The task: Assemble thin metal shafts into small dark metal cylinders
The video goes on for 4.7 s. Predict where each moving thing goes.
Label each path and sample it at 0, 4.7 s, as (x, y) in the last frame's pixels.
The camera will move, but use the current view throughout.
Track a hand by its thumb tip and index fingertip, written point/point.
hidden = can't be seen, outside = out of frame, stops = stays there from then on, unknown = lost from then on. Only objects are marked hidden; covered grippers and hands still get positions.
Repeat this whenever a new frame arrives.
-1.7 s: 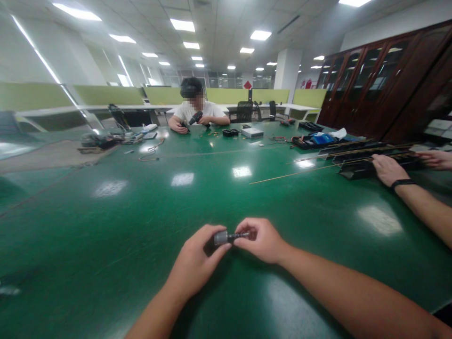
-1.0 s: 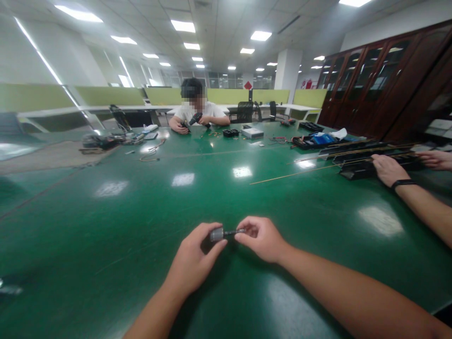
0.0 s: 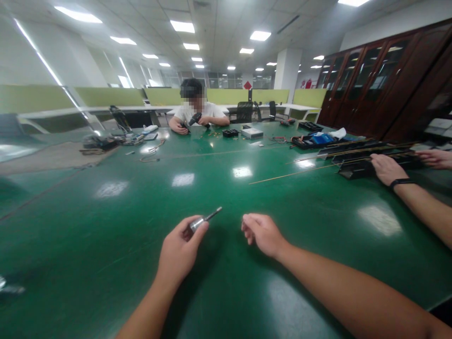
right hand: (243, 215)/(243, 231) (233, 237)/(234, 240)

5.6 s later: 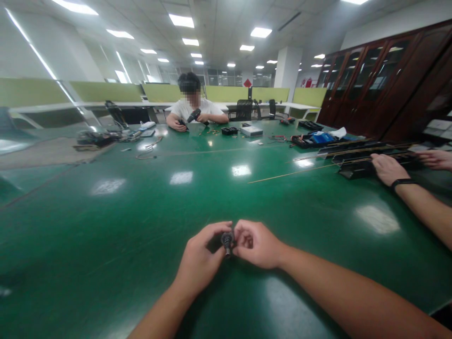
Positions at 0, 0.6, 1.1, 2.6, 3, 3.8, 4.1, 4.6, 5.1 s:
dark metal cylinder with thin shaft: (227, 240) (222, 236) (223, 238) (222, 238) (221, 237) (219, 236) (217, 235) (215, 234) (212, 232)
left hand: (227, 243)/(232, 232) (228, 241)/(230, 226) (226, 241)/(229, 231) (225, 241)/(227, 231) (225, 239)/(228, 230) (223, 238)/(225, 229) (222, 238)/(224, 228) (220, 237)/(222, 227) (217, 236)/(217, 226)
right hand: (236, 253)/(237, 244) (238, 241)/(234, 229) (234, 243)/(231, 232) (234, 240)/(233, 236) (235, 239)/(234, 235) (235, 237)/(235, 233) (236, 236)/(235, 232) (236, 235)/(236, 232) (237, 231)/(238, 228)

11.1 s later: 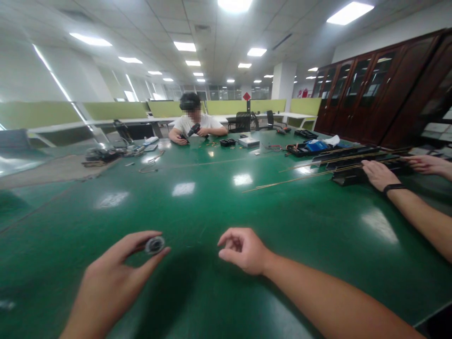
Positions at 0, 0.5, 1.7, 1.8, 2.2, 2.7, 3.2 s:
dark metal cylinder with thin shaft: (155, 245) (218, 251) (212, 245) (213, 245) stops
left hand: (166, 252)/(157, 238) (218, 256)/(221, 241) (218, 249)/(221, 235) (218, 248)/(221, 235) (220, 250)/(219, 241) stops
right hand: (218, 255)/(219, 248) (227, 262)/(222, 254) (231, 251)/(227, 233) (231, 251)/(227, 233) (227, 248)/(224, 243) stops

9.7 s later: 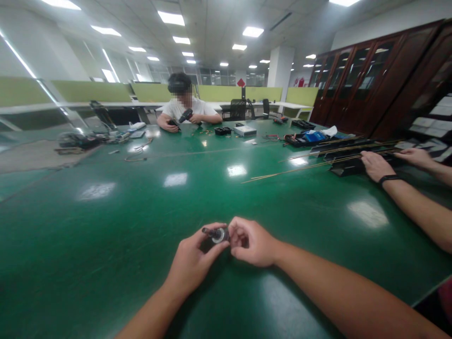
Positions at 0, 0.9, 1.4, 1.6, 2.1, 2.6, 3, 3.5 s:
right hand: (233, 254)/(230, 241) (231, 242)/(227, 220) (232, 242)/(227, 225) (232, 241)/(227, 230) (231, 243)/(226, 238) (229, 244)/(228, 242) stops

